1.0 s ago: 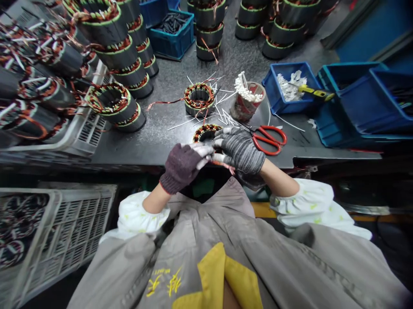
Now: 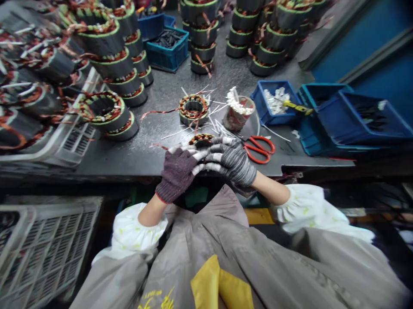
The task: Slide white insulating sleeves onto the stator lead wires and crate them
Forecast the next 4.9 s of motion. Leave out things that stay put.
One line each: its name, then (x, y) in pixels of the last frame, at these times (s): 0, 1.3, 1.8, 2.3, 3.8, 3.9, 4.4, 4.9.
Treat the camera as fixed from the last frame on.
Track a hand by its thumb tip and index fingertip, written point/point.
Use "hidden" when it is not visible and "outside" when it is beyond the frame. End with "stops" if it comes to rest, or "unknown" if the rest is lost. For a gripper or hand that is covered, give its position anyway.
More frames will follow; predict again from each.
copper-wound stator: (203, 146) (204, 150) (205, 150) (205, 149) (205, 151) (205, 150) (203, 150) (214, 156)
thin white plastic strip: hidden (234, 154) (218, 163) (216, 158) (223, 160) (226, 164) (213, 158) hidden
left hand: (202, 166)/(205, 155) (206, 164)/(212, 153) (208, 163)/(209, 156) (208, 156)/(206, 145) (213, 165)/(215, 157) (213, 164)/(214, 156) (207, 165)/(206, 160) (209, 172)/(213, 163)
right hand: (208, 164)/(205, 162) (247, 184)/(236, 186) (227, 174)/(220, 184) (222, 165)/(214, 165) (237, 155)/(229, 161) (248, 151)/(235, 159) (226, 160)/(217, 168) (233, 148)/(227, 145)

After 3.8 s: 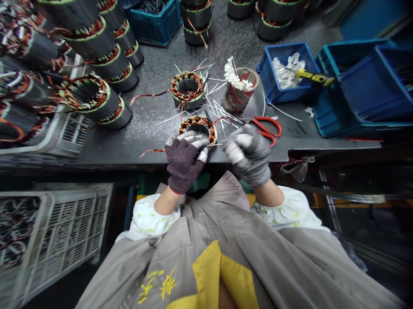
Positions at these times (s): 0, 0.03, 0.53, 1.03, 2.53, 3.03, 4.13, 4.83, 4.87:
copper-wound stator: (197, 136) (197, 135) (196, 134) (208, 141) (189, 132) (192, 138) stops
thin white plastic strip: (215, 145) (221, 149) (206, 144) hidden hidden hidden hidden hidden hidden
thin white plastic strip: hidden hidden hidden hidden hidden (223, 140) (206, 147) stops
left hand: (206, 150)/(208, 142) (207, 149)/(208, 141) (200, 151)/(201, 146) (203, 159)/(207, 149) (195, 149)/(201, 141) (196, 151)/(199, 147) (200, 146)/(202, 141) (201, 152)/(207, 143) (201, 152)/(207, 143)
right hand: (229, 138)/(223, 146) (240, 133)/(228, 144) (216, 144)/(210, 154) (226, 131)/(221, 128) (273, 47)/(271, 61) (241, 169)/(230, 172) (210, 147)/(210, 146) (202, 149)/(205, 148) (203, 149)/(205, 148)

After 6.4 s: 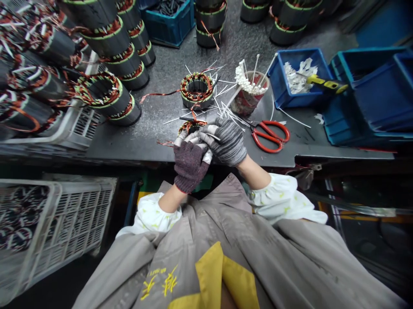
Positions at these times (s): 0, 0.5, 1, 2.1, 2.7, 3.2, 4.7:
thin white plastic strip: (212, 136) (230, 140) (207, 94) (193, 94) (194, 91) stops
thin white plastic strip: hidden hidden hidden hidden (261, 131) (206, 147) (207, 147)
left hand: (209, 153)/(207, 149) (190, 154)/(191, 155) (198, 154)/(201, 148) (202, 147)/(204, 141) (200, 150)/(206, 140) (200, 150)/(200, 147) (200, 145)/(202, 139)
right hand: (201, 134)/(197, 134) (199, 147)/(198, 149) (264, 97)/(264, 99) (283, 38)/(293, 33) (287, 100)/(289, 103) (203, 146)/(200, 142) (210, 147)/(210, 146)

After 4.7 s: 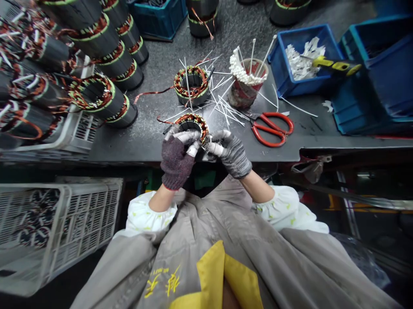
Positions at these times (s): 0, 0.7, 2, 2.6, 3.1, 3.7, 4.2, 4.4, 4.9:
copper-wound stator: (190, 131) (189, 130) (188, 132) (188, 132) (197, 139) (202, 140) (195, 134) (194, 133) (192, 137)
red-handled scissors: (267, 127) (267, 127) (267, 127) (267, 127) (267, 127) (267, 127) (267, 127) (262, 124) (254, 143)
thin white plastic strip: (188, 86) (188, 87) (188, 87) (187, 87) (227, 124) (241, 130) (234, 119) (209, 90) (226, 129)
thin white plastic strip: (203, 146) (203, 146) (205, 148) (219, 165) (213, 150) (207, 135) (196, 124) (196, 125) (190, 131)
left hand: (196, 144)/(198, 138) (198, 151)/(201, 142) (200, 152)/(205, 142) (198, 150)/(202, 139) (199, 155)/(202, 150) (205, 153)/(205, 153) (196, 147)/(197, 147) (195, 147)/(196, 146) (192, 149)/(191, 150)
right hand: (205, 146)/(206, 144) (200, 148)/(204, 149) (201, 146)/(205, 147) (207, 148)/(210, 149) (205, 148)/(212, 160) (290, 102)/(285, 111) (271, 120)/(276, 118) (269, 133)/(272, 124) (249, 149)/(251, 135)

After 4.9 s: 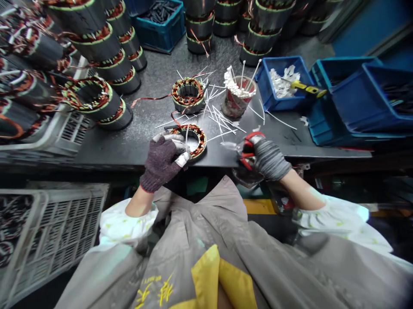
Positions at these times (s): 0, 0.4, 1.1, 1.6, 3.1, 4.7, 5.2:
copper-wound stator: (188, 142) (186, 141) (186, 143) (181, 140) (66, 80) stops
copper-wound stator: (188, 95) (188, 95) (188, 95) (188, 95) (188, 95) (192, 135) (191, 131)
red-handled scissors: (245, 149) (236, 152) (220, 157) (256, 134) (263, 131) stops
thin white plastic strip: (221, 136) (202, 105) hidden hidden hidden hidden hidden
left hand: (188, 153)/(187, 154) (187, 154)/(184, 155) (175, 149)/(182, 143) (203, 158)/(209, 143) (181, 94)/(174, 69) (177, 150)/(179, 144) (192, 147)/(187, 133)

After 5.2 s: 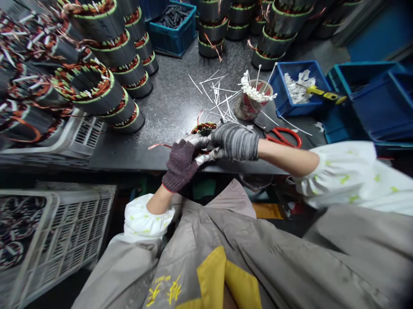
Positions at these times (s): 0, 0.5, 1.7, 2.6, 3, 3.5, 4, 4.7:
left hand: (207, 154)/(201, 139) (204, 154)/(205, 145) (208, 153)/(211, 144) (208, 152)/(209, 144) (211, 149)/(211, 145) (209, 156)/(213, 148) (211, 159)/(213, 151) (206, 157)/(206, 153)
right hand: (204, 158)/(208, 151) (208, 154)/(208, 151) (264, 152)/(260, 151) (228, 174)/(218, 177) (221, 153)/(221, 153) (217, 155)/(218, 154) (212, 156)/(214, 159) unknown

